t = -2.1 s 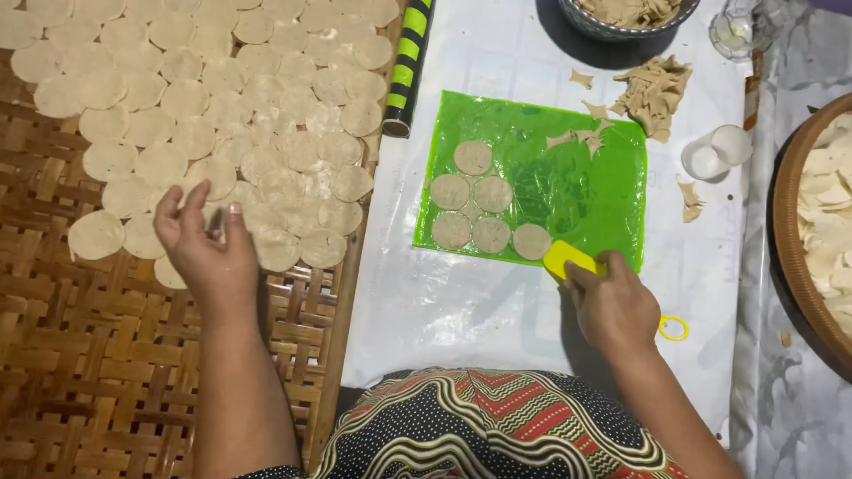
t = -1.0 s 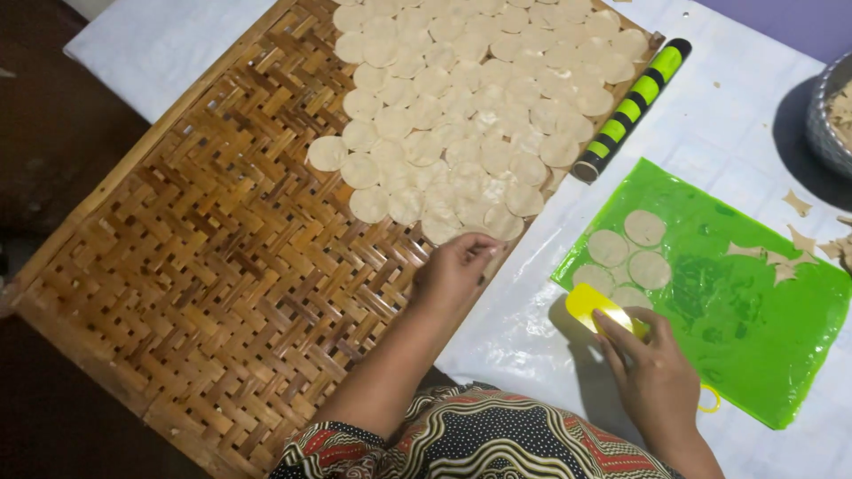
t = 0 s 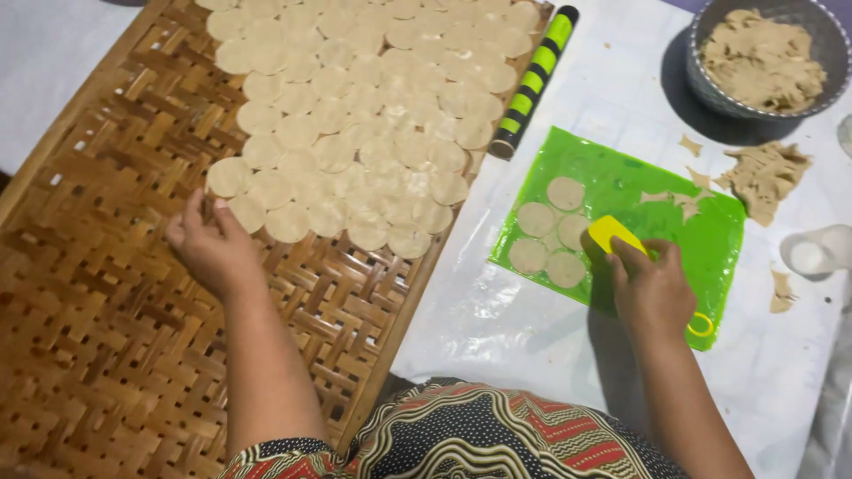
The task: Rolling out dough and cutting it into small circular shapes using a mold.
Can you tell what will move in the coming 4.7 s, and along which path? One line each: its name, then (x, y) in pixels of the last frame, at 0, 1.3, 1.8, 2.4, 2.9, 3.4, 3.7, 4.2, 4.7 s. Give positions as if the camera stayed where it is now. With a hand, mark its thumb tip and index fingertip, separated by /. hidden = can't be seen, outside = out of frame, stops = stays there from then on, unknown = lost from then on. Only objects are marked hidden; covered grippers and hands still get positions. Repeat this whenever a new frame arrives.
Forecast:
yellow plastic spatula: (614, 237) (497, 250) (505, 249) (560, 252) (612, 285) (589, 279) (589, 270) (593, 281) (584, 278)
round dough disc: (566, 193) (453, 251) (163, 150) (200, 136) (212, 140) stops
round dough disc: (564, 269) (564, 269) (564, 269) (564, 269) (564, 269) (564, 269) (574, 257) (500, 251) (345, 254)
left hand: (220, 208)/(205, 196) (448, 241)/(447, 236) (187, 160)/(194, 156) (187, 133)/(183, 118) (356, 195)/(346, 167) (490, 262)/(490, 235) (565, 295)/(565, 255) (485, 245)/(492, 238) (335, 248)/(338, 244)
right hand: (613, 263)/(619, 244) (506, 274)/(496, 260) (517, 276)/(514, 258) (571, 285)/(572, 263) (616, 309)/(610, 298) (585, 304)/(587, 291) (592, 295)/(591, 284) (601, 308)/(602, 291) (590, 306)/(594, 289)

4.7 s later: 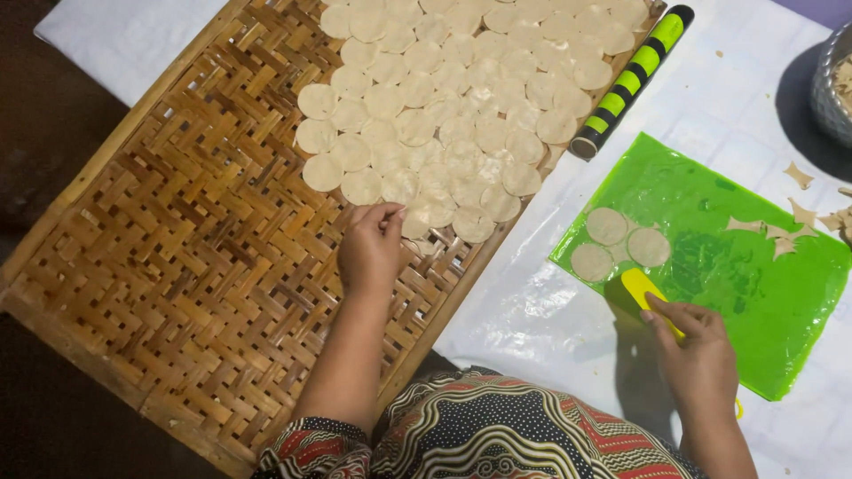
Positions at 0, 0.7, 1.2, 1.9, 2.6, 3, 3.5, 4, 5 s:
yellow plastic spatula: (644, 290) (674, 270) (664, 254) (584, 268) (603, 276) (652, 259) (645, 270) (654, 243) (651, 249)
round dough disc: (411, 224) (387, 215) stops
round dough disc: (648, 246) (648, 246) (639, 234) (545, 251) (315, 73) (303, 57) stops
left hand: (398, 219)/(402, 216) (365, 216)/(360, 213) (418, 214)/(415, 203) (537, 242)/(539, 239) (302, 71)/(305, 67) (285, 64)/(258, 32) (458, 173)/(454, 136) (552, 274)/(557, 251) (576, 249)/(579, 229)
right hand: (647, 320)/(654, 303) (671, 293)/(671, 281) (656, 275)/(661, 263) (596, 302)/(588, 278) (610, 309)/(609, 288) (654, 292)/(661, 273) (644, 296)/(645, 287) (648, 268)/(653, 255) (647, 273)/(655, 248)

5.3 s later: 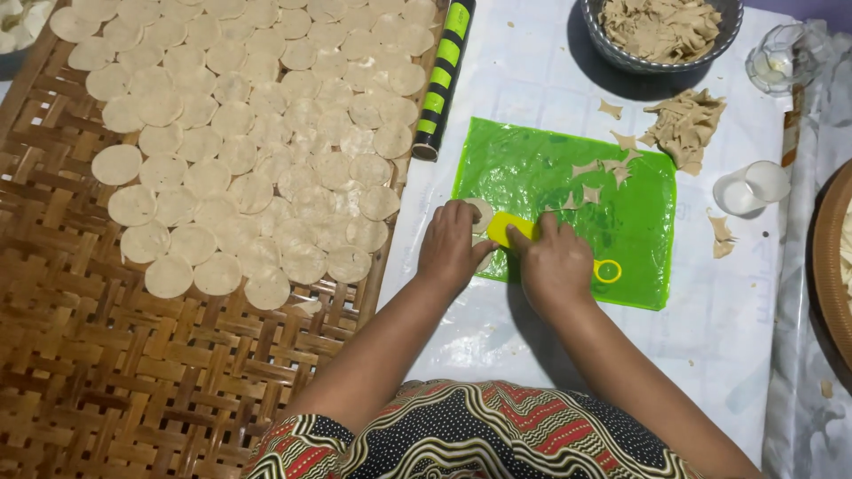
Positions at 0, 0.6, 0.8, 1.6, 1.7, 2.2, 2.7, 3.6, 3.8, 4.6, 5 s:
yellow plastic spatula: (509, 230) (530, 223) (545, 231) (550, 239) (549, 240) (544, 240) (515, 268) (562, 246) (564, 245) (578, 247) (695, 204)
round dough disc: (479, 214) (445, 205) (384, 213) (116, 233) (107, 236) (99, 243) stops
round dough disc: (482, 259) (482, 259) (482, 259) (482, 259) (482, 259) (482, 259) (481, 254) (183, 232) (63, 204) hidden hidden
left hand: (491, 246)/(475, 220) (439, 204)/(440, 202) (374, 205)/(376, 202) (82, 235)/(94, 231) (72, 239)/(86, 234) (143, 232)/(112, 214) (493, 294)/(474, 252) (176, 211)/(173, 203) (59, 203)/(59, 195) (119, 181)/(83, 166) (479, 249)/(481, 221)
right hand: (518, 243)/(510, 233) (539, 247)/(539, 226) (553, 256)/(557, 234) (560, 267)/(559, 243) (559, 266)/(558, 242) (554, 266)/(557, 245) (528, 283)/(521, 276) (573, 268)/(579, 255) (576, 266)/(582, 254) (598, 286)/(593, 255) (687, 234)/(693, 227)

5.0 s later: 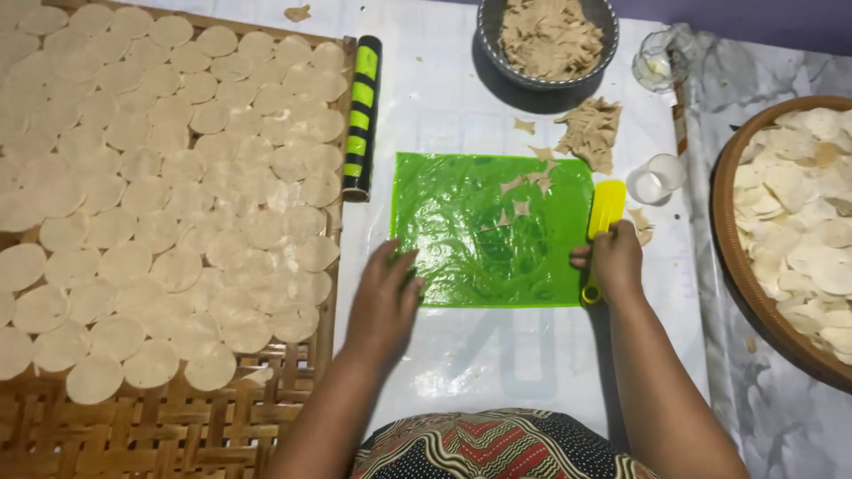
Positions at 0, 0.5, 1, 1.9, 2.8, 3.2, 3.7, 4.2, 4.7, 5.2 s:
yellow plastic spatula: (607, 206) (598, 113) (589, 148) (543, 126) (628, 212) (533, 204) (617, 230) (631, 264) stops
green and black striped rolling pin: (362, 117) (362, 117) (362, 117) (362, 117) (362, 117) (362, 117) (359, 118) (508, 178) (498, 223) (500, 218)
clump of beige dough scraps: (590, 132) (573, 124) (536, 143) (493, 194) (513, 212) (510, 206) (506, 218) stops
left hand: (420, 281)/(418, 254) (457, 279)/(431, 245) (457, 278)/(432, 244) (456, 281)/(437, 250) (530, 230)/(501, 183) (538, 229)/(504, 185) (370, 160)/(341, 127) (438, 228)/(450, 180) (476, 220)/(465, 196) (463, 205)/(446, 180)
right hand: (606, 234)/(611, 227) (592, 149)/(603, 135) (601, 185)/(600, 170) (560, 154)/(559, 151) (631, 238)/(653, 218) (533, 213)/(527, 203) (621, 264)/(646, 233) (637, 202)/(636, 187) (537, 211)/(543, 190) (524, 210)/(546, 182)

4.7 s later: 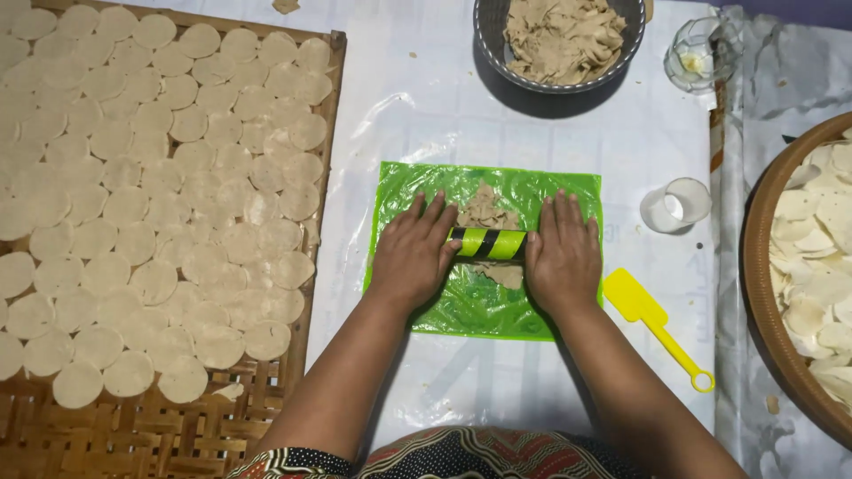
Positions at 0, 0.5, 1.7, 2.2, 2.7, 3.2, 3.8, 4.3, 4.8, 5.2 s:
green and black striped rolling pin: (487, 243) (490, 237) (488, 262) (480, 318) (486, 324) (493, 275) (493, 244) (496, 275) (486, 310) (477, 364)
left hand: (461, 240)/(454, 209) (448, 222)/(435, 190) (444, 222)/(434, 183) (430, 318)/(431, 283) (415, 315)/(431, 269) (459, 239)/(450, 200) (461, 192)/(443, 153) (457, 190)/(424, 147) (443, 278)/(435, 232) (420, 365)/(421, 315)
right hand: (535, 230)/(546, 203) (520, 228)/(549, 196) (525, 212)/(542, 182) (518, 312)/(540, 270) (537, 340)/(548, 301) (538, 245)/(559, 221) (532, 197)/(555, 174) (561, 200)/(587, 173) (531, 276)/(547, 247) (531, 377)/(533, 332)

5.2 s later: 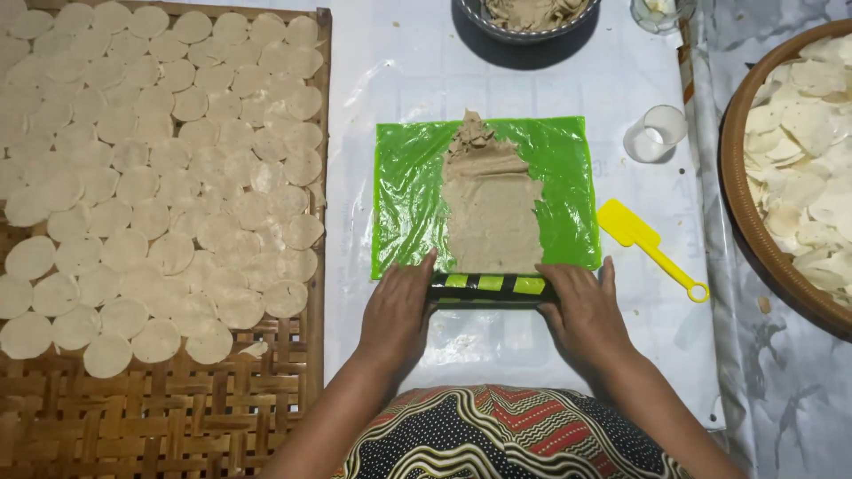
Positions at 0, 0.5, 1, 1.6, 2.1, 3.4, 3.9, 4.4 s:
green and black striped rolling pin: (489, 287) (480, 179) (480, 154) (480, 154) (483, 130) (481, 133) (483, 94) (487, 151)
left hand: (435, 300)/(432, 250) (447, 160)/(430, 125) (449, 98)/(432, 68) (436, 103)/(416, 70) (438, 86)/(424, 57) (437, 93)/(428, 65) (429, 30)/(426, 27) (444, 166)/(443, 128)
right hand: (540, 306)/(537, 264) (508, 165)/(537, 139) (508, 98)/(525, 77) (521, 111)/(546, 84) (519, 79)/(541, 67) (522, 94)/(541, 75) (547, 37)/(553, 72) (523, 182)/(529, 137)

